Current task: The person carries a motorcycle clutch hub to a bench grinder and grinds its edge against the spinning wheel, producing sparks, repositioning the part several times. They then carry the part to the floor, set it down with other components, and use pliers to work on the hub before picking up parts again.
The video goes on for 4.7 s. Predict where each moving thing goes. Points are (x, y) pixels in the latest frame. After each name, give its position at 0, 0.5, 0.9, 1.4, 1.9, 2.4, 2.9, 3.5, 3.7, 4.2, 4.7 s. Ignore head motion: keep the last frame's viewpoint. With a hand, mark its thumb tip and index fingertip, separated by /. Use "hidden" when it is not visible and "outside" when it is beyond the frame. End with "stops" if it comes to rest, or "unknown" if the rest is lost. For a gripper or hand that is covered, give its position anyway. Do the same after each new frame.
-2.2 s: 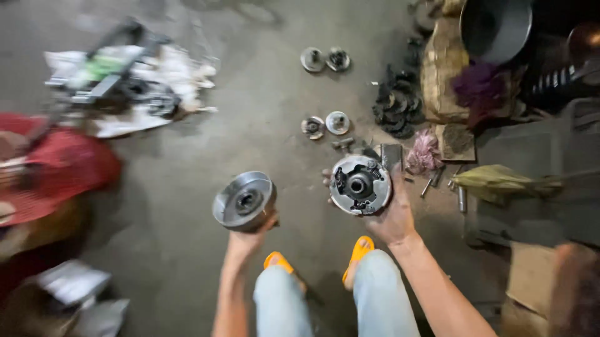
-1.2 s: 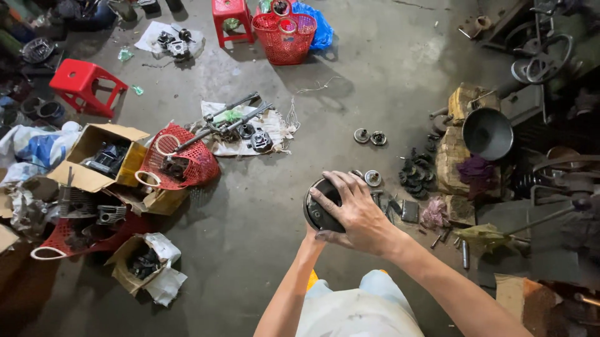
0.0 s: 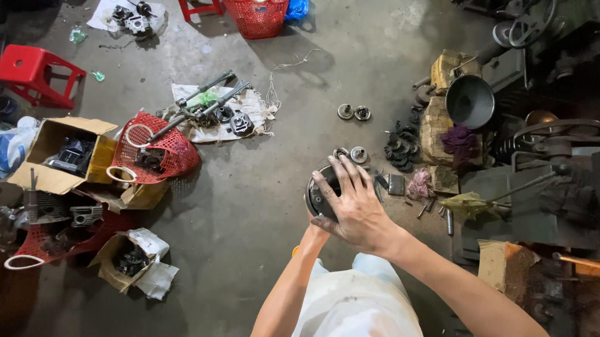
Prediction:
steel clutch drum: (326, 197) (323, 204) (324, 201) (330, 203) (325, 204) (324, 198) (331, 208) (328, 180) (325, 149) (304, 61) outside
clutch hub with shoes: (332, 194) (329, 201) (331, 198) (338, 201) (332, 200) (325, 194) (335, 204) (328, 178) (331, 134) (304, 32) outside
left hand: (313, 187)/(328, 164) (307, 205)/(319, 167) (305, 222)/(317, 176) (310, 222)/(327, 180) (317, 222)/(332, 188) (316, 207)/(326, 185) (322, 191)/(329, 176) (326, 182)/(327, 174) (339, 160)/(338, 155) (293, 47)/(293, 49) outside
right hand: (311, 221)/(311, 174) (308, 229)/(307, 180) (308, 228)/(315, 178) (314, 225)/(326, 174) (321, 228)/(322, 184) (359, 178)/(351, 164) (344, 179)/(342, 170) (372, 170)/(366, 151) (364, 138)/(355, 121) (319, 10)/outside outside

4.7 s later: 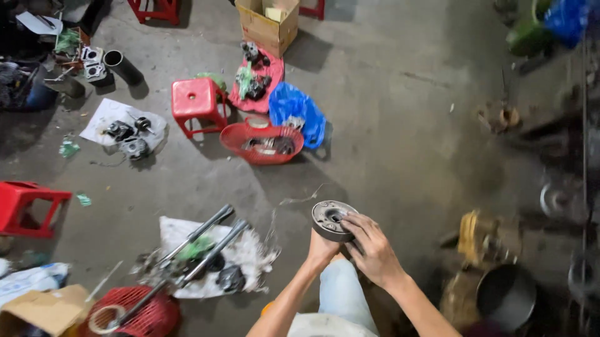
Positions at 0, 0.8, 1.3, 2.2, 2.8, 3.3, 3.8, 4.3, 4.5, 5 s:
steel clutch drum: (334, 227) (344, 26) (338, 42) (275, 63) (275, 63) hidden hidden hidden hidden hidden
clutch hub with shoes: (335, 217) (343, 25) (337, 43) (274, 64) (274, 64) hidden hidden hidden hidden hidden
shiny steel clutch drum: (359, 320) (359, 320) (359, 320) (359, 320) (359, 320) (359, 320) (359, 320) (353, 313) (355, 300) (426, 334)
dark clutch hub with shoes: (337, 318) (337, 318) (337, 318) (337, 318) (337, 318) (337, 318) (337, 318) (333, 314) (329, 288) outside
left hand: (311, 235)/(311, 234) (355, 46)/(355, 50) (333, 44)/(327, 49) (341, 70)/(338, 73) (344, 100)/(342, 101) (362, 189)/(359, 192) (359, 255)/(360, 254) (350, 311)/(355, 317) (354, 300)/(360, 298) (413, 308)/(416, 320)
right hand: (349, 244)/(343, 220) (358, 13)/(349, 3) (344, 48)/(345, 52) (329, 68)/(332, 71) (333, 89)/(334, 96) (345, 191)/(346, 195) (331, 253)/(329, 253) (337, 299)/(332, 321) (336, 280)/(324, 296) outside

